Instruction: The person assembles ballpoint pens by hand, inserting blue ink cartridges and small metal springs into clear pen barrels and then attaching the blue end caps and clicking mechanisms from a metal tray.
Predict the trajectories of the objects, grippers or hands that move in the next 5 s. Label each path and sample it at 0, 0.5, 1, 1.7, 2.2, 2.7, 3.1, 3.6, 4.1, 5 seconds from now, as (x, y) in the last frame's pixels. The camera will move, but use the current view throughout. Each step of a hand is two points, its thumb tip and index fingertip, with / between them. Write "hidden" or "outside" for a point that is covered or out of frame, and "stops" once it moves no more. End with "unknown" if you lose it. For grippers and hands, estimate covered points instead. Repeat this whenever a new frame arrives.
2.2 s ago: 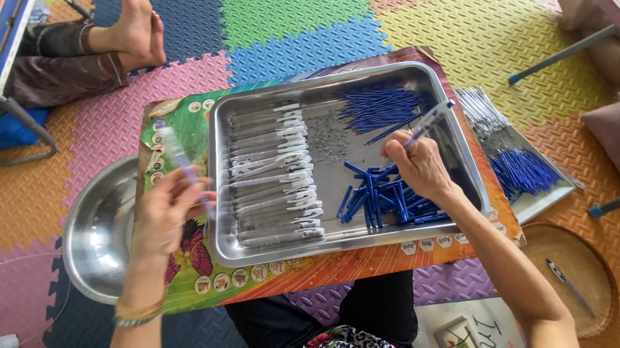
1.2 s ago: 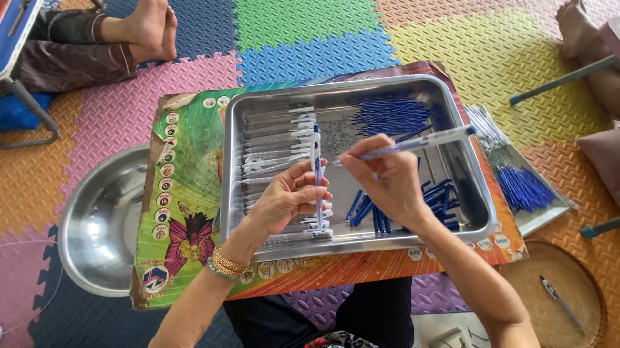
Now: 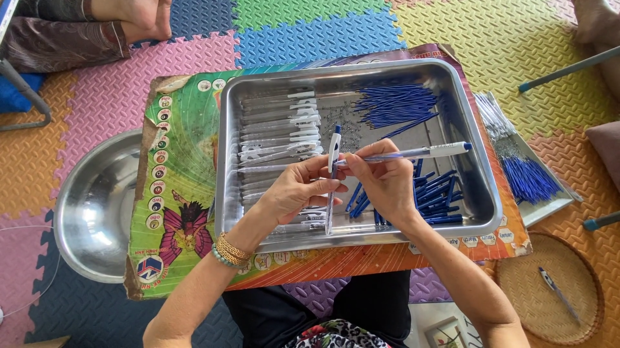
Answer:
white and blue ballpoint pen: (405, 155) (404, 157) (409, 142) (410, 148) (387, 194) (396, 119) (519, 97) (483, 119) (448, 160) (396, 130)
clear pen barrel with white clip: (332, 179) (333, 179) (337, 173) (337, 178) (334, 178) (340, 195) (329, 197) (351, 168) (364, 126) (310, 151)
blue pen clicker: hidden hidden hidden hidden hidden (368, 156) (463, 126) (432, 146) hidden hidden
blue ink cartridge: hidden hidden hidden hidden hidden hidden (415, 151) (390, 164) hidden hidden
left hand: (339, 184)/(345, 155) (340, 185)/(343, 155) (343, 177)/(348, 148) (345, 181)/(348, 152) (342, 179)/(345, 153) (347, 201)/(357, 163) (339, 202)/(353, 162) (369, 180)/(368, 171) (361, 136)/(366, 130) (304, 152)/(309, 150)
right hand: (345, 160)/(347, 155) (342, 161)/(345, 157) (354, 145)/(359, 145) (349, 155)/(353, 152) (344, 172)/(350, 175) (376, 136)/(373, 152) (488, 105)/(480, 119) (458, 128)/(450, 135) (439, 171)/(438, 183) (402, 141)/(401, 132)

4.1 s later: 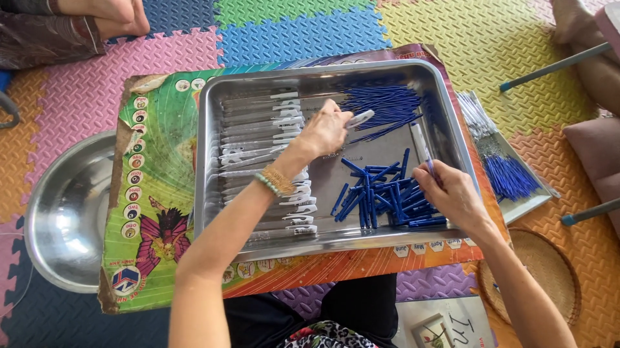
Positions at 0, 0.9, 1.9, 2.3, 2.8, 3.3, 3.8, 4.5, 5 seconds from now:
white and blue ballpoint pen: (426, 159) (376, 129) (369, 116) (369, 114) (378, 96) (384, 106) (372, 134) (365, 146) (374, 101)
clear pen barrel with white clip: (345, 126) (289, 152) hidden hidden hidden hidden hidden hidden hidden
clear pen barrel with white clip: hidden hidden hidden (183, 170) (163, 179) (202, 148) (292, 153) (298, 159) (299, 163)
blue pen clicker: hidden hidden hidden hidden hidden (183, 94) (291, 101) (303, 111) (316, 117)
left hand: (341, 136)/(347, 129) (283, 153)/(288, 150) (183, 210)/(184, 185) (181, 179)/(184, 170) (153, 199)/(155, 200) (208, 157)/(205, 126) (297, 158)/(303, 130) (304, 165)/(305, 136) (305, 170)/(313, 145)
right hand: (417, 170)/(417, 182) (382, 141)/(381, 132) (368, 128)/(375, 129) (367, 124)/(379, 133) (372, 111)/(378, 125) (349, 116)/(344, 127) (308, 142)/(315, 134) (303, 147)/(307, 144) (337, 112)/(327, 111)

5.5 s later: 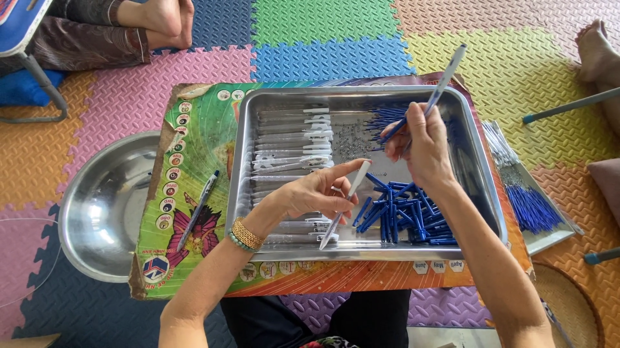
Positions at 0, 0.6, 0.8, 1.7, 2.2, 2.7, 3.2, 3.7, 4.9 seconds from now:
white and blue ballpoint pen: (436, 95) (433, 175) (440, 159) (432, 138) (416, 133) (431, 126) (424, 129) hidden (356, 178)
clear pen barrel with white clip: (345, 205) (334, 202) (338, 190) (321, 134) (343, 159) (309, 171) hidden hidden hidden
clear pen barrel with white clip: (199, 210) (199, 210) (199, 210) (199, 210) (199, 210) (199, 210) (199, 210) (202, 197) (350, 157)
blue pen clicker: (217, 173) (217, 173) (217, 173) (217, 173) (217, 173) (217, 173) (217, 173) hidden (346, 115)
left hand: (350, 210)/(366, 162) (345, 200)/(357, 165) (348, 194)/(360, 173) (332, 138)/(340, 142) (348, 161)/(357, 157) (338, 181)/(328, 159) (266, 172)/(272, 158) (221, 183)/(227, 177) (347, 149)/(347, 124)
right hand: (416, 108)/(409, 115) (436, 195)/(431, 196) (418, 169)/(414, 186) (412, 164)/(405, 161) (403, 155)/(399, 154) (432, 142)/(433, 129) (424, 146)/(420, 135) (397, 115)/(391, 113) (343, 190)/(341, 215)

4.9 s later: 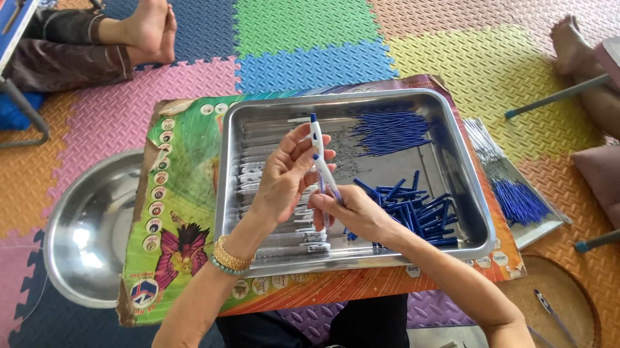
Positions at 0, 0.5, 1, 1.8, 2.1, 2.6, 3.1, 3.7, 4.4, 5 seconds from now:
white and blue ballpoint pen: (327, 181) (434, 164) (411, 162) (408, 160) (401, 182) (398, 139) (451, 102) (425, 154) (416, 113) (466, 95)
clear pen barrel with white clip: (319, 159) (327, 177) (332, 186) (335, 189) (335, 193) (339, 207) (333, 237) (328, 228) (307, 148) (307, 139)
blue pen clicker: (313, 118) (324, 129) (335, 139) (336, 143) (336, 145) (359, 160) (398, 148) hidden hidden hidden
left hand: (316, 152)/(315, 126) (330, 176)/(336, 154) (335, 186)/(345, 164) (339, 191)/(346, 167) (340, 191)/(343, 167) (345, 207)/(357, 174) (341, 234)/(364, 186) (339, 224)/(362, 183) (312, 152)/(324, 152) (314, 143)/(325, 142)
right hand: (315, 194)/(315, 219) (385, 157)/(365, 180) (351, 168)/(349, 168) (346, 173)/(350, 172) (339, 176)/(345, 174) (366, 158)/(353, 152) (420, 125)/(411, 140) (407, 181)/(406, 177) (403, 128)/(403, 138) (440, 115)/(433, 123)

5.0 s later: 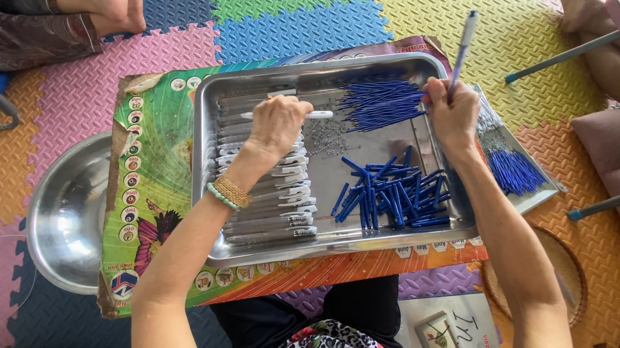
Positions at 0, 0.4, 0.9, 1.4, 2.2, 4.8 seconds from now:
white and blue ballpoint pen: (460, 58) (392, 139) (382, 122) (344, 135) (339, 146) hidden
clear pen barrel with white clip: (287, 115) (255, 109) (259, 100) hidden hidden hidden
left hand: (296, 119)/(307, 117) (258, 114)/(266, 107) (264, 124)/(276, 107) (227, 189)/(230, 169) (193, 233)/(180, 201) (147, 225)/(154, 198)
right hand: (430, 82)/(423, 92) (406, 152)/(407, 144) (396, 143)/(400, 138) (360, 158)/(366, 163) (358, 165)/(367, 171) unknown

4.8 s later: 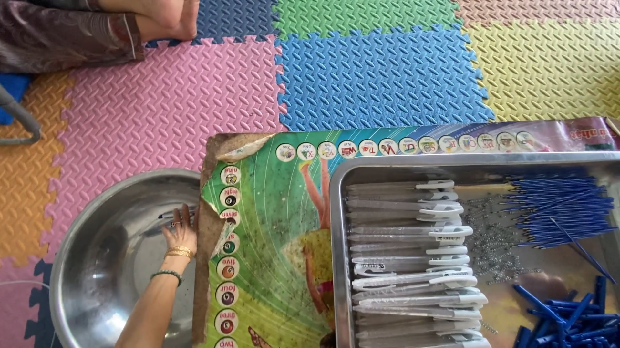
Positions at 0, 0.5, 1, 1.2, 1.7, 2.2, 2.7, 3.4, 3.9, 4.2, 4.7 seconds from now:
white and blue ballpoint pen: hidden hidden hidden outside (528, 219) (482, 215) (464, 212) (433, 222) (438, 210) (511, 177) (466, 224)
bunch of ballpoint pens: hidden hidden hidden hidden hidden hidden (156, 255) (292, 219) (280, 236) stops
white and blue ballpoint pen: hidden hidden hidden hidden hidden hidden hidden (246, 189) (222, 186) (216, 202) (373, 225)
left hand: (193, 230)/(202, 203) (197, 238)/(204, 201) (184, 278)/(195, 255) (165, 308)/(174, 281) (174, 284)/(166, 251) (136, 236)/(107, 208) (161, 238)/(136, 219) (263, 215)/(224, 181) (224, 219)/(216, 197) (226, 220)/(223, 200) (397, 229)/(382, 223)

